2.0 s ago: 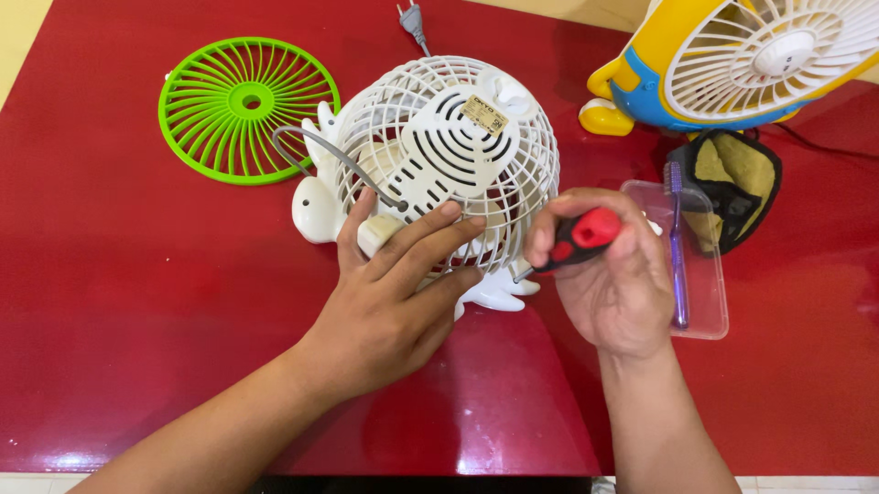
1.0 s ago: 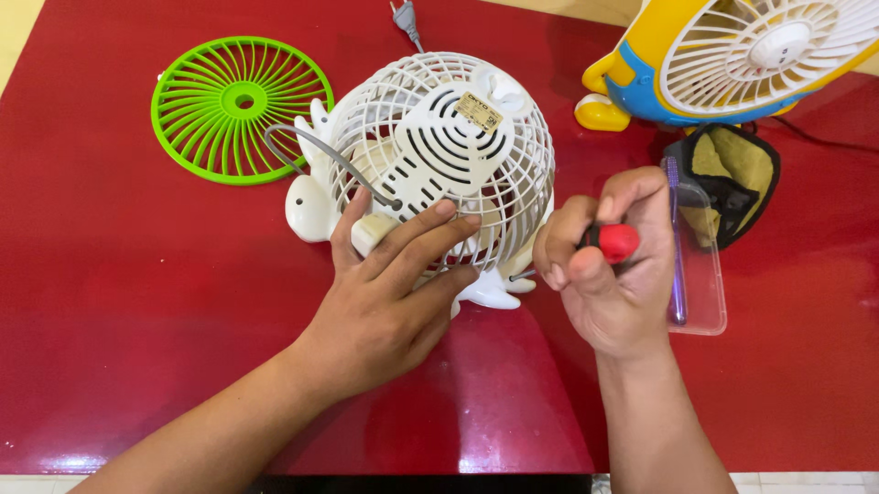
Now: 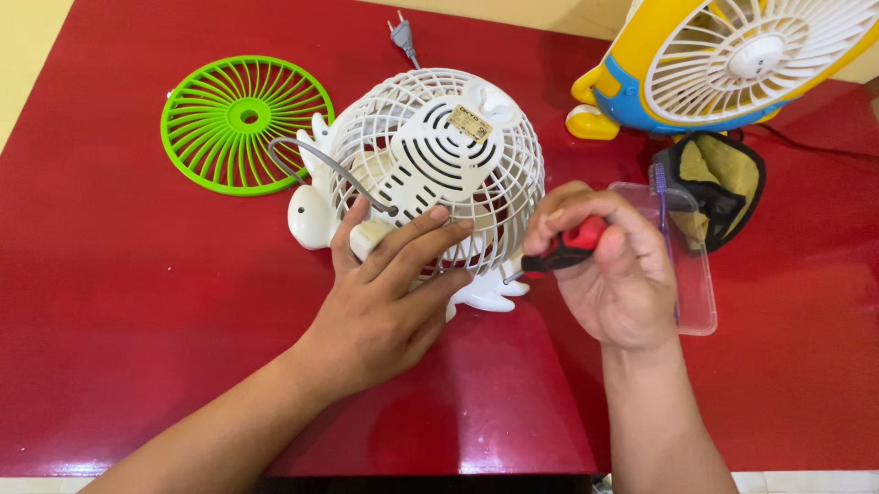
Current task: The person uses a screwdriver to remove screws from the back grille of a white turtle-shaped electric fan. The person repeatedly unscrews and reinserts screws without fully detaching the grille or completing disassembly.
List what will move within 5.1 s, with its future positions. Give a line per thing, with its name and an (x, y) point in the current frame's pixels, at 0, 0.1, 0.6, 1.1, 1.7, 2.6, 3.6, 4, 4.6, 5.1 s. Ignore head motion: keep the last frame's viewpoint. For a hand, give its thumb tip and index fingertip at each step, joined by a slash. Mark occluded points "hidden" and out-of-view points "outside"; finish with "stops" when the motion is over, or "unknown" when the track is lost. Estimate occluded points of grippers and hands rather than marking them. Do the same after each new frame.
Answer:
white turtle-shaped electric fan: (426, 180) (424, 181) (425, 183) (425, 181) (426, 182) (436, 202) stops
red and black screwdriver: (562, 248) (557, 253) (558, 251) (587, 262) (566, 253) (565, 272) (559, 272) (566, 267) (559, 274) (564, 268)
left hand: (444, 304)/(462, 283) (444, 303)/(463, 284) (442, 304)/(460, 285) (446, 307)/(462, 288) (444, 305)/(463, 289) (447, 318)/(471, 297) (448, 318)/(468, 303) (442, 318)/(475, 295) (447, 319)/(469, 302) (446, 319)/(475, 297)
right hand: (616, 236)/(560, 223) (593, 265)/(583, 224) (606, 251)/(557, 223) (598, 251)/(596, 229) (566, 269)/(590, 225) (590, 283)/(569, 248) (580, 279)/(545, 246) (574, 279)/(578, 243) (610, 273)/(553, 255) (587, 283)/(564, 248)

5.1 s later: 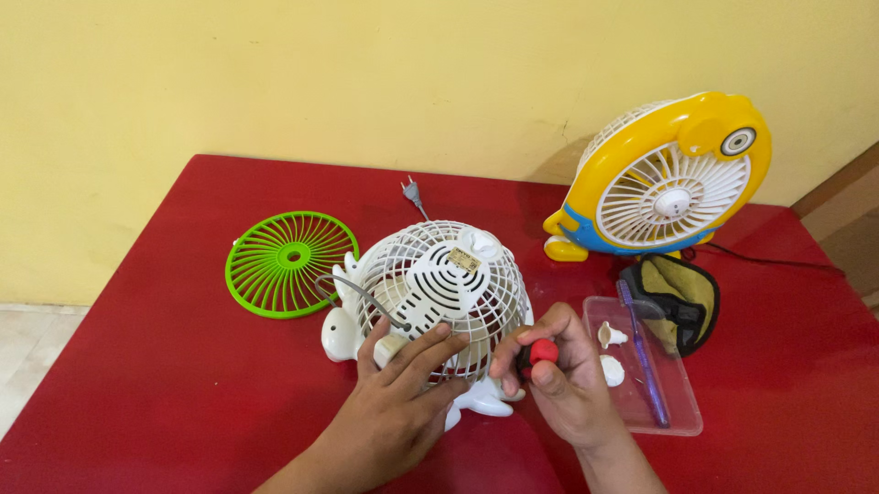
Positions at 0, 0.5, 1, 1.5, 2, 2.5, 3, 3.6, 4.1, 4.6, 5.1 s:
red and black screwdriver: (532, 360) (537, 369) (511, 378) (515, 377) (512, 378) (514, 373) (522, 368) (529, 382) (537, 360) (632, 330) (603, 324)
left hand: (440, 412)/(463, 389) (447, 417)/(463, 395) (428, 414)/(446, 378) (439, 399)/(455, 364) (458, 430)/(479, 397) (464, 432)/(483, 404) (460, 433)/(480, 411) (456, 428)/(475, 411) (452, 426)/(472, 408) (457, 398)/(467, 346) (459, 381)/(449, 313)
right hand: (549, 370)/(532, 342) (513, 370)/(537, 341) (542, 373)/(492, 371) (506, 399)/(514, 360) (545, 370)/(498, 363) (558, 373)/(502, 344) (522, 383)/(531, 338) (524, 384)/(537, 356) (593, 365)/(544, 340) (699, 336)/(671, 299) (649, 332)/(639, 290)

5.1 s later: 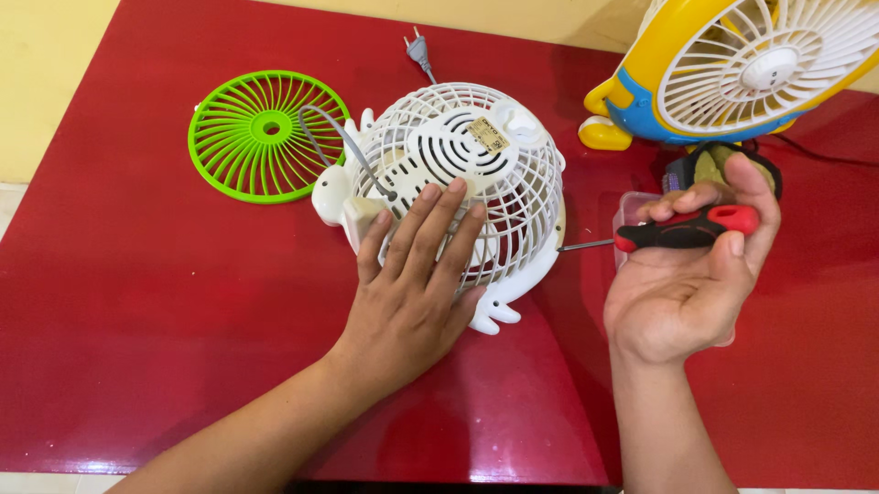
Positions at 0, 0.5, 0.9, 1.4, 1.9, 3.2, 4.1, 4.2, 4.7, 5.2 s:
white turtle-shaped electric fan: (450, 192) (443, 186) (443, 193) (473, 203) (471, 210) (461, 216) stops
red and black screwdriver: (668, 233) (654, 236) (628, 245) (555, 285) (513, 291) (432, 289) (422, 293) (425, 302) (440, 284) (432, 302)
left hand: (480, 289)/(476, 211) (441, 287)/(457, 209) (434, 292)/(451, 222) (425, 307)/(476, 266) (402, 289)/(428, 262) (439, 330)/(390, 169) (423, 319)/(408, 175) (426, 322)/(428, 191) (446, 336)/(427, 225) (428, 319)/(419, 179)
right hand: (733, 245)/(725, 191) (720, 241)/(719, 202) (693, 244)/(682, 208) (628, 294)/(623, 244) (542, 317)/(568, 252) (410, 333)/(411, 246) (421, 355)/(393, 282) (440, 334)/(396, 292) (380, 290)/(455, 273) (461, 326)/(386, 300)

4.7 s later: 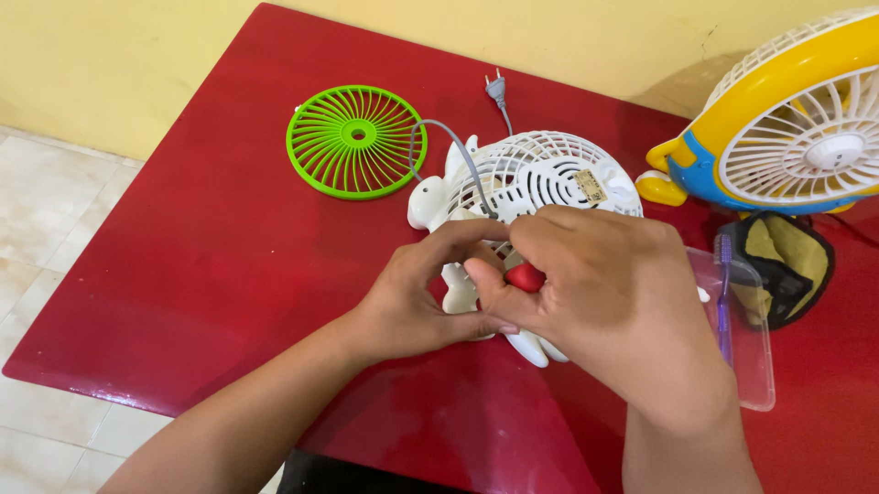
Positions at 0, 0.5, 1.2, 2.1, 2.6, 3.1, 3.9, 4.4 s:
red and black screwdriver: (518, 280) (512, 293) (522, 286) (519, 284) (490, 297) (525, 281) (514, 284) (501, 298)
left hand: (508, 332)/(510, 228) (497, 312)/(509, 187) (518, 321)/(512, 217) (517, 330)/(511, 215) (490, 318)/(510, 192) (499, 318)/(505, 199) (489, 331)/(504, 238) (482, 324)/(493, 177)
right hand: (471, 275)/(540, 269) (541, 315)/(482, 281) (485, 285)/(526, 263) (462, 278)/(523, 272) (510, 319)/(488, 290) (454, 281)/(545, 276) (459, 298)/(553, 280) (511, 341)/(470, 289)

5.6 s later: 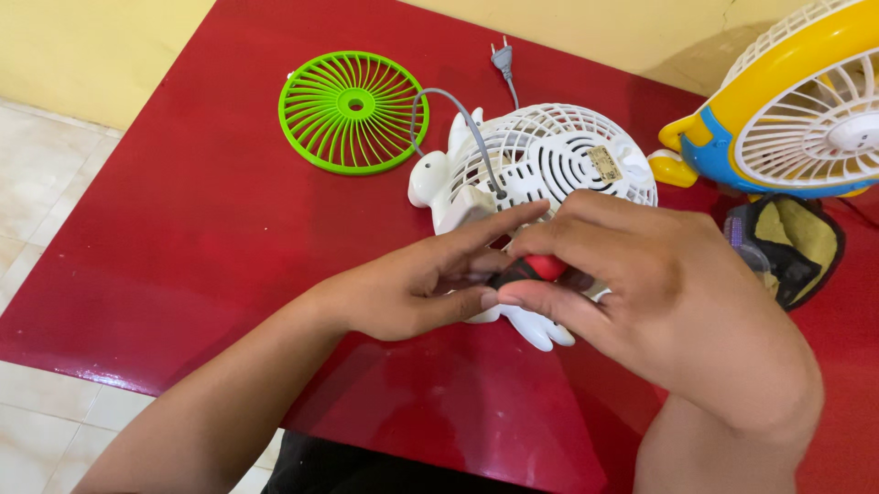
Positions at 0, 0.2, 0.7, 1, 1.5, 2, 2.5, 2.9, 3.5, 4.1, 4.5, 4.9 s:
red and black screwdriver: (522, 273) (534, 279) (527, 280) (526, 282) (536, 268) (532, 270) (530, 263) (521, 281) (520, 271) (535, 266) (585, 260) (559, 263)
left hand: (498, 312)/(539, 200) (515, 337)/(540, 261) (497, 307)/(524, 183) (498, 319)/(547, 214) (495, 307)/(526, 194) (500, 325)/(542, 219) (498, 307)/(532, 196) (487, 321)/(544, 202) (494, 310)/(524, 177) (455, 253)/(496, 182) (469, 231)/(514, 190) (468, 226)/(489, 197)
right hand: (514, 297)/(523, 252) (497, 257)/(576, 272) (526, 318)/(492, 257) (507, 313)/(519, 263) (479, 262)/(548, 255) (494, 291)/(529, 251) (507, 291)/(535, 234) (521, 319)/(532, 260) (519, 297)/(536, 232) (545, 293)/(539, 229) (584, 214)/(572, 193) (548, 212)/(537, 200)

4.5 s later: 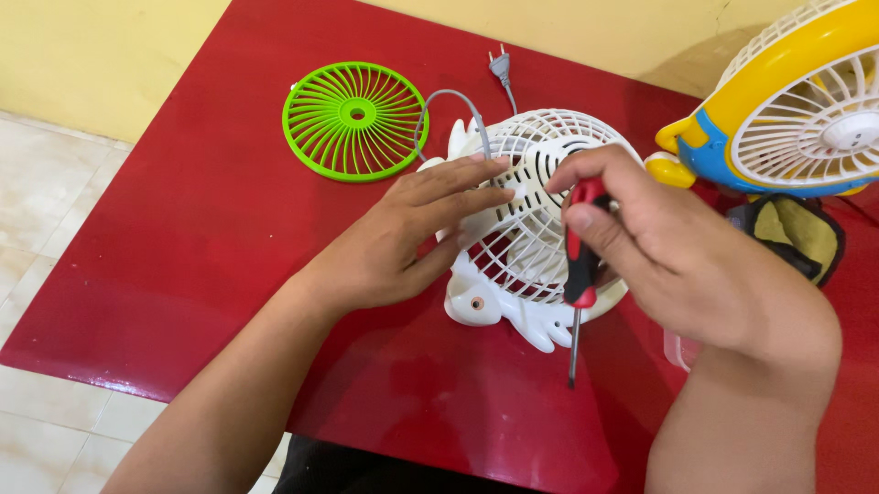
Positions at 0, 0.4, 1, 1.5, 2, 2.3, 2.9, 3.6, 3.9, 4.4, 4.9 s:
white turtle-shaped electric fan: (536, 217) (534, 218) (513, 224) (521, 218) (536, 198) (537, 205) (532, 210) stops
red and black screwdriver: (581, 261) (556, 265) (582, 259) (612, 251) (655, 191) (689, 205) (523, 238) (486, 256) (497, 251) (496, 247) (541, 225)
left hand: (467, 235)/(510, 194) (467, 230)/(486, 201) (472, 286)/(488, 262) (484, 300)/(514, 266) (511, 302)/(565, 255) (478, 267)/(488, 250) (466, 238)/(484, 231) (453, 223)/(480, 213) (446, 271)/(489, 200) (470, 283)/(494, 150) (451, 253)/(490, 211)
right hand: (579, 216)/(566, 196) (544, 215)/(533, 204) (576, 205)/(576, 200) (606, 201)/(604, 189) (673, 138)/(664, 130) (719, 163)/(713, 150) (532, 247)/(538, 200) (472, 275)/(481, 234) (455, 229)/(520, 225) (492, 278)/(473, 214) (553, 247)/(561, 174)

